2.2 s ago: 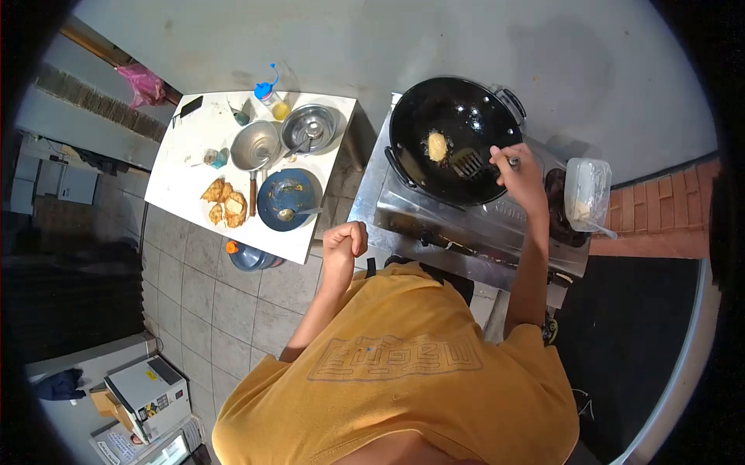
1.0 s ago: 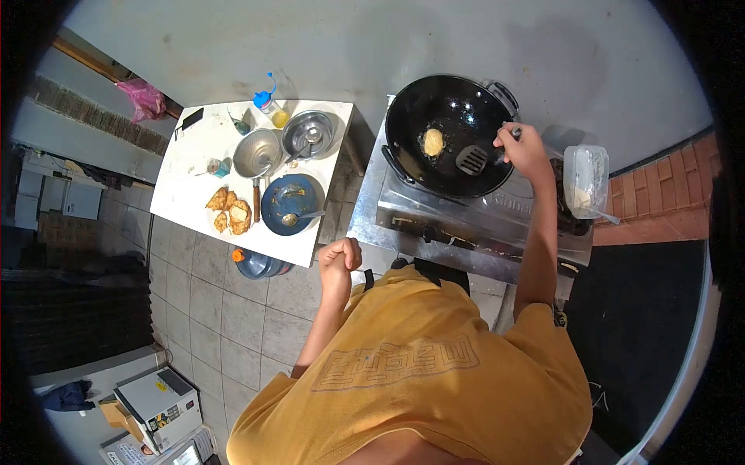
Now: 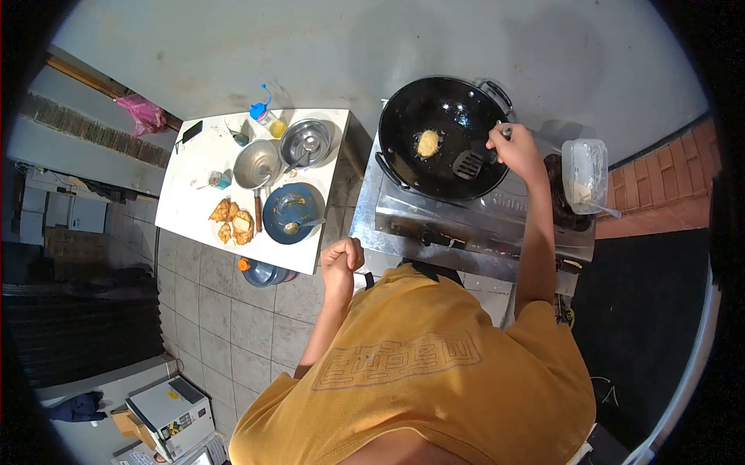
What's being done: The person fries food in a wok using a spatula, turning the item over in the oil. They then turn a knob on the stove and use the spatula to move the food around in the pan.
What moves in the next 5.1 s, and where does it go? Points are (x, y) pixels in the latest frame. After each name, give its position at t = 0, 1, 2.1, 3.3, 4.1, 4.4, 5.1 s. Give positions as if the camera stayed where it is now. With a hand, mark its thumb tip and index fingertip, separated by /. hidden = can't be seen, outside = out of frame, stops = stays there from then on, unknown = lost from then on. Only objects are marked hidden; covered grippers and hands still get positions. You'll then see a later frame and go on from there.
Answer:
slotted metal spatula: (475, 163) (470, 155) (470, 160) (465, 171) (463, 170) (452, 162) (459, 168)
left hand: (357, 255)/(350, 265) (365, 247)/(360, 255) (385, 411)/(391, 412) outside (339, 256)/(350, 256) (362, 241)/(374, 244) (342, 254)/(362, 265)
right hand: (494, 133)/(494, 146) (489, 129)/(489, 142) (494, 136)/(493, 150) (493, 151)/(490, 166) (478, 150)/(483, 158) (470, 136)/(473, 146) (475, 134)/(478, 144)

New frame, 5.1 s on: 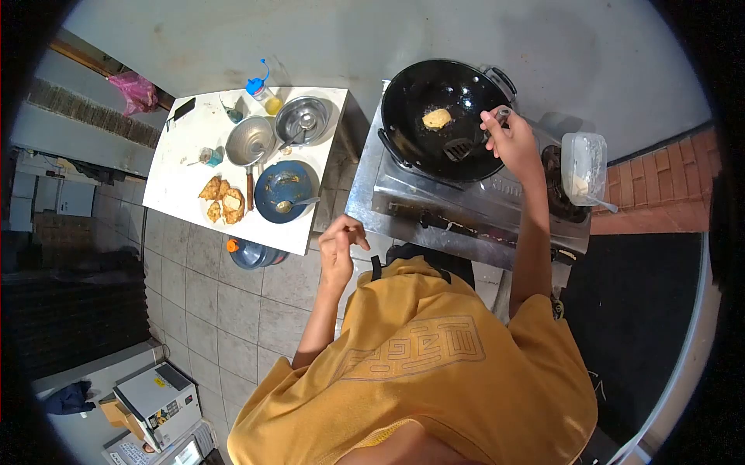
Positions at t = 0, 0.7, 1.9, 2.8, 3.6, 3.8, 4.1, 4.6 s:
slotted metal spatula: (467, 146) (473, 150) (497, 142) (490, 138) (480, 141) (483, 131) stops
left hand: (345, 229)/(363, 242) (358, 230)/(375, 248) (417, 224)/(423, 251) (422, 218)/(434, 243) (412, 213)/(423, 238) (407, 213)/(420, 238) (409, 212)/(419, 237) (405, 217)/(416, 239)
right hand: (485, 114)/(487, 124) (489, 122)/(492, 133) (509, 123)/(513, 133) (497, 110)/(503, 121) (492, 113)/(495, 124) (495, 108)/(498, 119) (494, 111)/(496, 120) (495, 115)/(498, 125)

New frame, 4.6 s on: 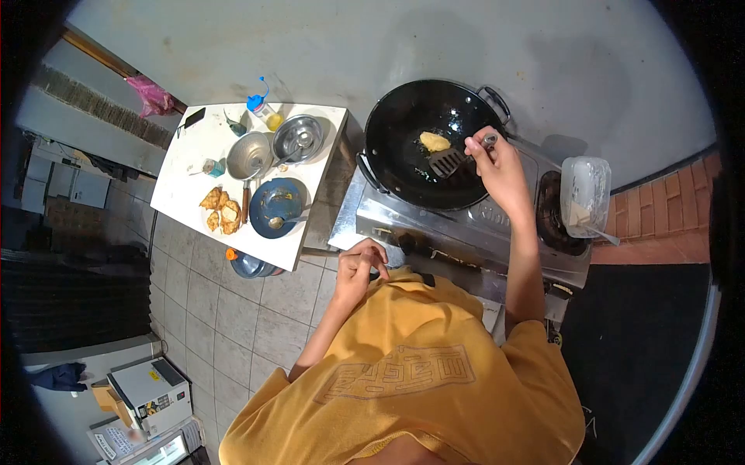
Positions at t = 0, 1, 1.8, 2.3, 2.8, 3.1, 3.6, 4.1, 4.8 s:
left hand: (370, 246)/(382, 268) (366, 243)/(380, 268) (363, 240)/(378, 263) (362, 236)/(377, 261) (362, 230)/(377, 253) (364, 226)/(380, 249) (366, 220)/(379, 244) stops

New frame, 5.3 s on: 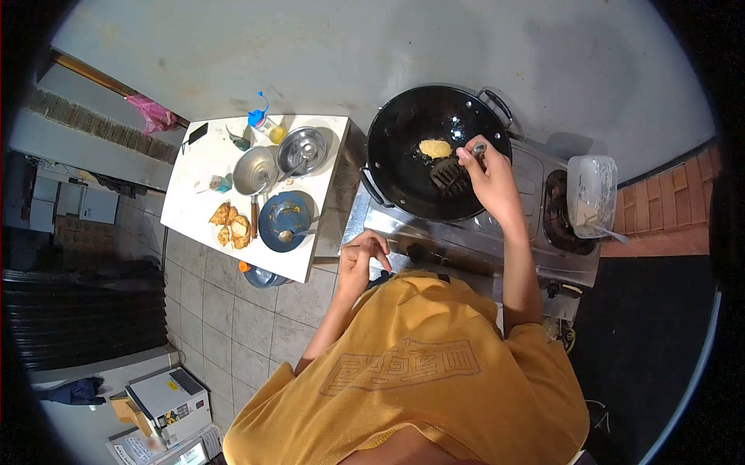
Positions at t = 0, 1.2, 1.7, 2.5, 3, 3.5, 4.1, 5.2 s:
slotted metal spatula: (452, 171) (450, 171) (456, 172) (447, 149) (469, 156) (465, 156) (451, 161) (465, 177)
battered fritter: (435, 148) (435, 148) (435, 148) (427, 138) (430, 154) (430, 160) (425, 164) (427, 158)
right hand: (463, 150)/(470, 159) (465, 150)/(471, 159) (470, 150)/(475, 160) (470, 134)/(473, 144) (488, 138)/(492, 148) (482, 141)/(487, 150) (474, 149)/(478, 158) (487, 167)/(493, 175)

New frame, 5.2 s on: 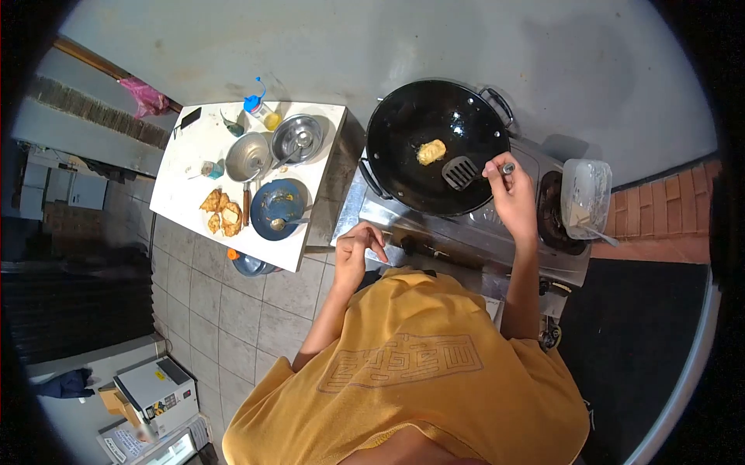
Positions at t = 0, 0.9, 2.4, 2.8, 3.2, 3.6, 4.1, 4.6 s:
slotted metal spatula: (468, 173) (454, 163) (458, 160) (455, 162) (457, 167) (458, 166) (465, 165) (466, 172)
right hand: (490, 165)/(495, 173) (480, 153)/(485, 162) (480, 151)/(485, 160) (477, 151)/(483, 159) (473, 152)/(481, 161) (475, 150)/(481, 158) (485, 152)/(490, 161) (483, 157)/(489, 166)

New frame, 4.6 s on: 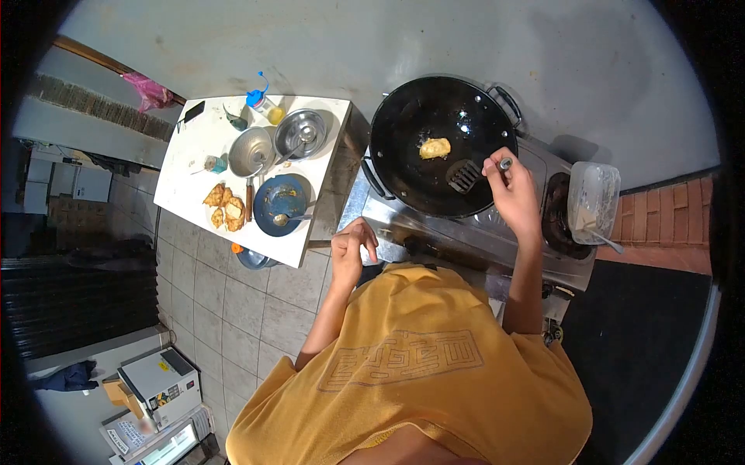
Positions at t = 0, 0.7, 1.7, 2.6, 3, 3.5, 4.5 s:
left hand: (357, 227)/(373, 254) (358, 226)/(371, 255) (356, 233)/(365, 265) (349, 240)/(362, 269) (349, 237)/(365, 266) (348, 231)/(365, 259) (344, 236)/(363, 262)

